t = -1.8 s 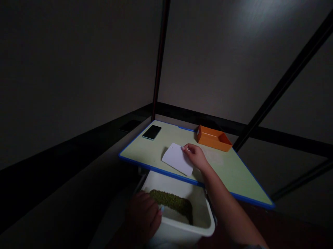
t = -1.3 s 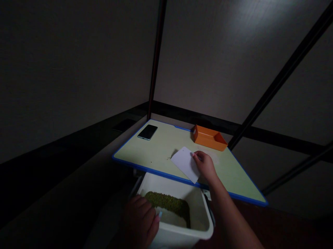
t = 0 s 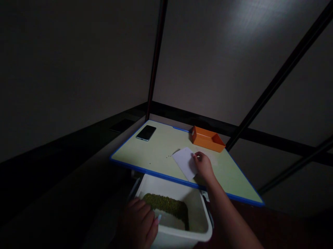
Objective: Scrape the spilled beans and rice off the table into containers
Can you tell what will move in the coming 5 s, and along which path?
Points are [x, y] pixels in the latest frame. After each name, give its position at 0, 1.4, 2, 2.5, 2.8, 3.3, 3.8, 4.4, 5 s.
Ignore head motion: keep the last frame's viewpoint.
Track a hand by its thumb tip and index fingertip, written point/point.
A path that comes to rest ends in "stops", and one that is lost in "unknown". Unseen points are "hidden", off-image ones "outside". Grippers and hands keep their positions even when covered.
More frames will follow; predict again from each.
white plastic scraper: [186, 163] [186, 161] [183, 160] [176, 152] [166, 150] [157, 154] [163, 160] [173, 167] [194, 155]
right hand: [193, 154]/[192, 157] [194, 152]/[193, 156] [191, 152]/[190, 155] [182, 145]/[182, 146] [171, 142]/[171, 143] [160, 144]/[160, 147] [165, 149]/[165, 151] [174, 155]/[174, 158] [201, 148]/[200, 149]

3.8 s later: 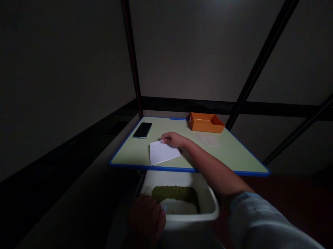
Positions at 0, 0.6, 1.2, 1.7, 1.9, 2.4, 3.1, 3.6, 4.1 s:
white plastic scraper: [163, 153] [173, 158] [193, 142] [195, 144] [192, 145] [195, 145] [191, 149] [190, 148] [188, 148]
left hand: [161, 207]/[160, 216] [160, 208]/[160, 215] [160, 206]/[159, 211] [160, 207]/[159, 208] [162, 206]/[159, 213] [157, 205]/[158, 208] [159, 205]/[158, 209] stops
right hand: [163, 142]/[163, 144] [172, 146]/[173, 149] [199, 133]/[198, 135] [199, 135]/[198, 136] [195, 137]/[194, 138] [198, 135]/[195, 137] [194, 138]/[192, 141] stops

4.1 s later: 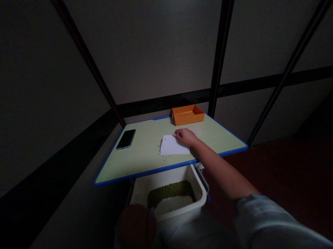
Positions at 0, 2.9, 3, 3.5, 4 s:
white plastic scraper: [173, 145] [167, 156] [167, 156] [168, 154] [176, 139]
right hand: [175, 135]/[174, 137] [165, 144]/[169, 147] [165, 144]/[169, 147] [167, 142]/[171, 146] [180, 129]/[182, 133]

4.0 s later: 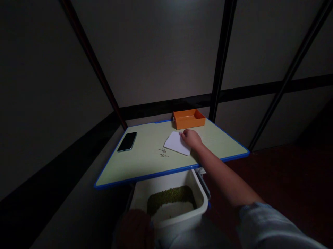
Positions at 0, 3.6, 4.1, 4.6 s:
white plastic scraper: [177, 143] [174, 153] [174, 151] [174, 154]
spilled green beans: [163, 152] [159, 158] [160, 159] [160, 162]
right hand: [181, 133]/[184, 137] [172, 141]/[175, 145] stops

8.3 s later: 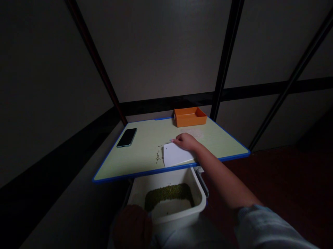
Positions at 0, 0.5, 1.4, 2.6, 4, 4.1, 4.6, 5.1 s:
white plastic scraper: [177, 154] [173, 149] [175, 149] [173, 149] [172, 151] [172, 150] stops
left hand: [146, 213]/[148, 214] [146, 216]/[148, 222] [147, 218]/[149, 222] [148, 216]/[149, 221] [147, 217]/[149, 223] [148, 216]/[149, 222] [147, 217]/[149, 220] [148, 217]/[149, 224]

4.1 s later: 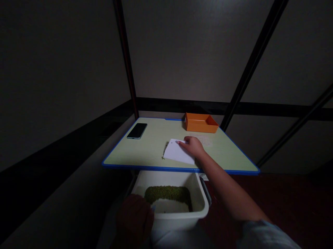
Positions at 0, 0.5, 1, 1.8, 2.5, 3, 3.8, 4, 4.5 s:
white plastic scraper: [179, 151] [177, 150] [179, 149] [176, 152] [175, 152] [169, 149] [169, 153] [169, 155] [169, 156]
spilled green beans: [164, 154] [163, 157] [163, 158] [162, 158] [162, 159] [161, 160] [160, 163] [160, 165] [160, 166]
right hand: [179, 142]/[185, 146] [178, 141]/[184, 145] [180, 139]/[185, 143] [176, 142]/[181, 146] [174, 143]/[180, 145] [167, 141]/[174, 142] [166, 145]/[173, 145] stops

